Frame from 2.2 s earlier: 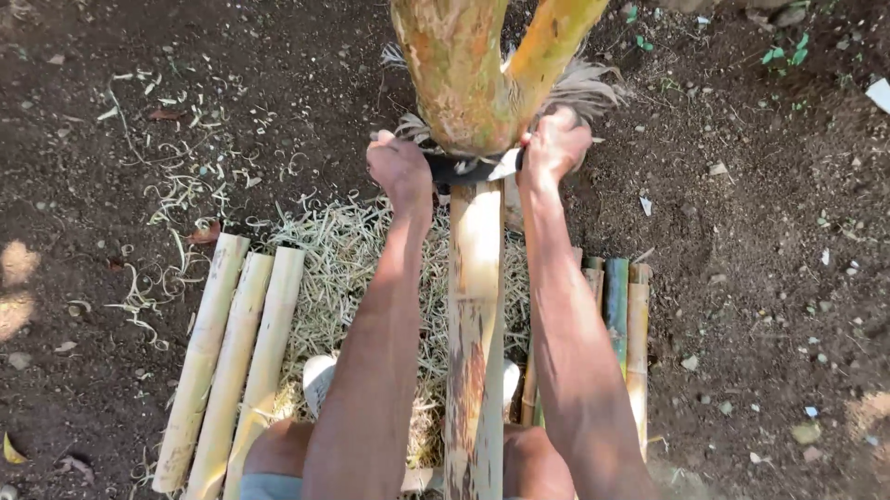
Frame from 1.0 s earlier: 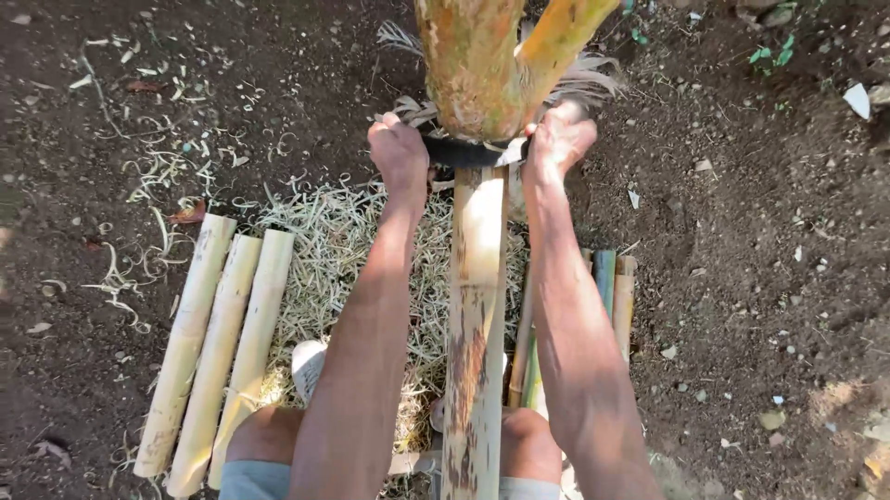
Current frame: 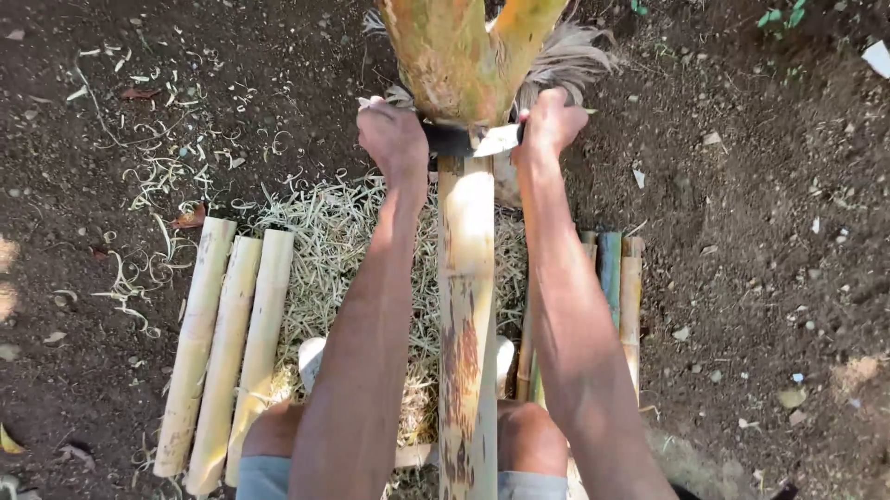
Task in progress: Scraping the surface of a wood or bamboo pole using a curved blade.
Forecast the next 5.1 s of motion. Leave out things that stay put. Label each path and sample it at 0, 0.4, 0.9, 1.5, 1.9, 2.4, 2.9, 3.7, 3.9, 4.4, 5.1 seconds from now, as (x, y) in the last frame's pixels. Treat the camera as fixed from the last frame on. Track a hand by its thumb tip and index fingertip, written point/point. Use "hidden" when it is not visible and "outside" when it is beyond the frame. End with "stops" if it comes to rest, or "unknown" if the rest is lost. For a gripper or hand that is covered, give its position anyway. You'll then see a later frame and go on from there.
curved sickle blade: (469, 143) (463, 184) (469, 167) (470, 207) (466, 195) (473, 158) (464, 227) (463, 171) (445, 252) (460, 277) (470, 215)
long bamboo pole with brown patches: (467, 322) (467, 322) (467, 322) (467, 322) (467, 322) (467, 322) (467, 322) (467, 322) (467, 322) (459, 372) (463, 338)
left hand: (386, 103)/(394, 119) (377, 131)/(392, 148) (382, 103)/(396, 124) (387, 168)/(407, 181) (385, 164)/(409, 180) (396, 130)/(409, 142) (385, 197)/(408, 219) (379, 134)/(397, 146) (375, 242)/(392, 243) (488, 420)/(445, 365) (387, 162)/(397, 177)
right hand: (557, 98)/(552, 105) (542, 149)/(545, 150) (528, 133)/(528, 139) (563, 147)/(557, 153) (566, 112)/(559, 123) (565, 98)/(561, 113) (565, 150)/(560, 146) (555, 105)/(547, 123) (550, 159)/(545, 161) (546, 233)/(531, 236) (557, 165)/(544, 177)

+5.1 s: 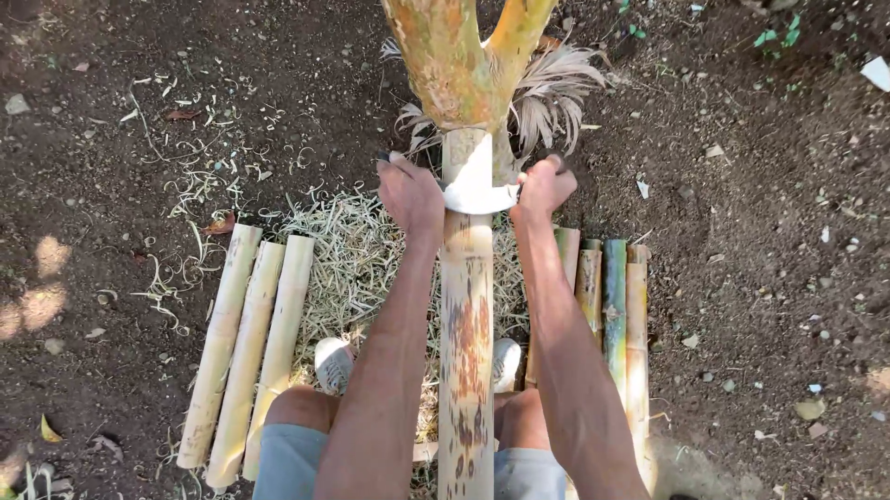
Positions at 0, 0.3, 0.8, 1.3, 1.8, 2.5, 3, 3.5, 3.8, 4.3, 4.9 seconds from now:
curved sickle blade: (474, 201) (476, 166) (470, 182) (464, 186) (466, 154) (466, 185) (464, 146) (459, 242) (462, 198) (470, 146) (460, 208)
left hand: (396, 151)/(406, 166) (394, 116)/(404, 132) (391, 138)/(407, 155) (386, 145)/(402, 159) (384, 114)/(400, 133) (386, 149)/(405, 162) (393, 118)/(397, 131) (386, 210)/(405, 223) (385, 166)/(404, 181) (389, 119)/(402, 136) (385, 184)/(402, 196)
right hand: (555, 155)/(544, 166) (550, 124)/(544, 130) (556, 132)/(544, 137) (545, 138)/(537, 140) (544, 111)/(537, 122) (557, 120)/(548, 131) (553, 105)/(543, 120) (545, 177)/(542, 175) (528, 140)/(533, 131) (554, 99)/(545, 105) (557, 130)/(549, 138)

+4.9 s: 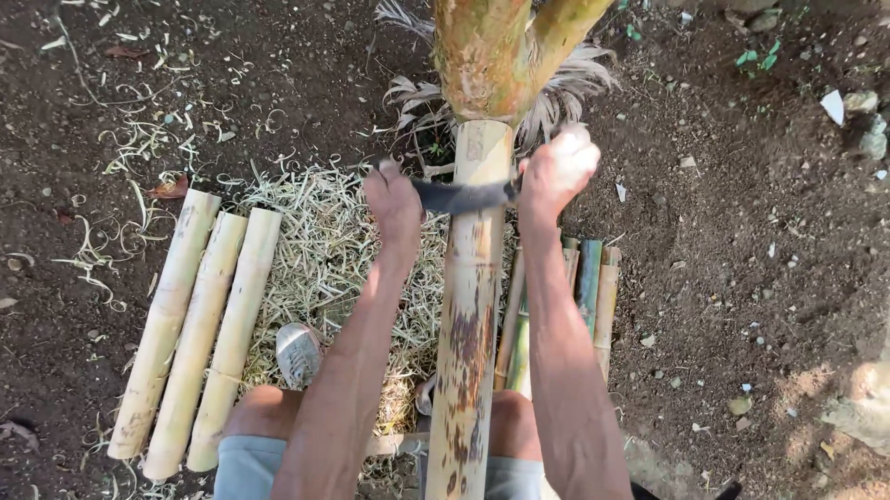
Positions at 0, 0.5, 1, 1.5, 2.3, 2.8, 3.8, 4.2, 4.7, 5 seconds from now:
curved sickle blade: (464, 199) (475, 137) (467, 242) (480, 133) (477, 123) (449, 230) (470, 195) (478, 264) (470, 274) (472, 250)
long bamboo pole with brown patches: (470, 312) (470, 312) (470, 312) (470, 312) (470, 312) (470, 312) (470, 312) (462, 335) (455, 339) (463, 331)
left hand: (387, 164)/(402, 178) (400, 93)/(411, 111) (393, 200)/(410, 214) (408, 87)/(416, 100) (386, 69)/(403, 86) (372, 196)/(387, 205) (387, 147)/(401, 165) (478, 377)/(467, 329) (491, 373)/(464, 324) (414, 217)/(420, 230)
right hand: (574, 129)/(562, 136) (583, 90)/(580, 99) (580, 180)/(565, 171) (590, 89)/(592, 101) (557, 87)/(545, 96) (555, 159)/(545, 149) (574, 147)/(561, 150) (548, 241)/(541, 243) (557, 247)/(549, 250) (567, 208)/(565, 212)

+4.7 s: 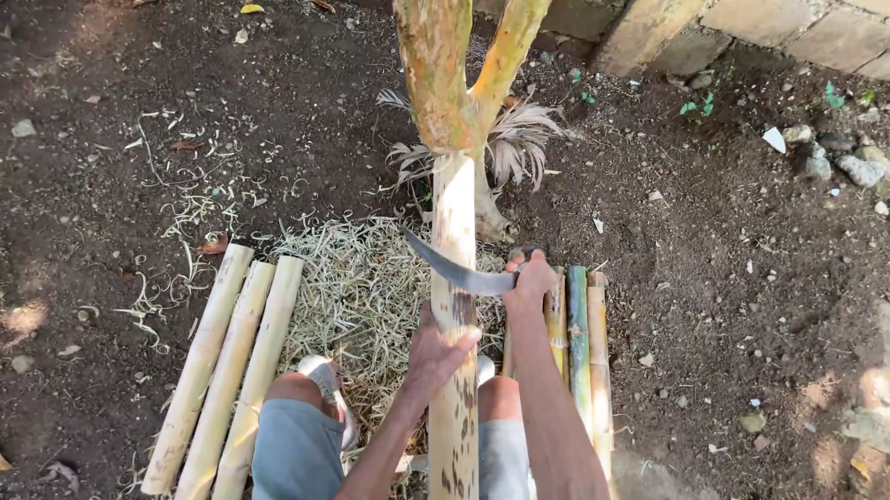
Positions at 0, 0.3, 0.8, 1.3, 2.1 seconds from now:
curved sickle blade: (466, 279) (462, 249) (466, 229) (467, 190) (471, 234)
left hand: (479, 333)/(457, 301) (413, 220)/(420, 236) (402, 198)/(410, 208) (408, 164)/(412, 174) (405, 199)/(413, 212)
right hand: (536, 251)/(529, 253) (536, 212)/(534, 215) (537, 186)/(536, 189) (544, 147)/(541, 158) (540, 195)/(533, 200)

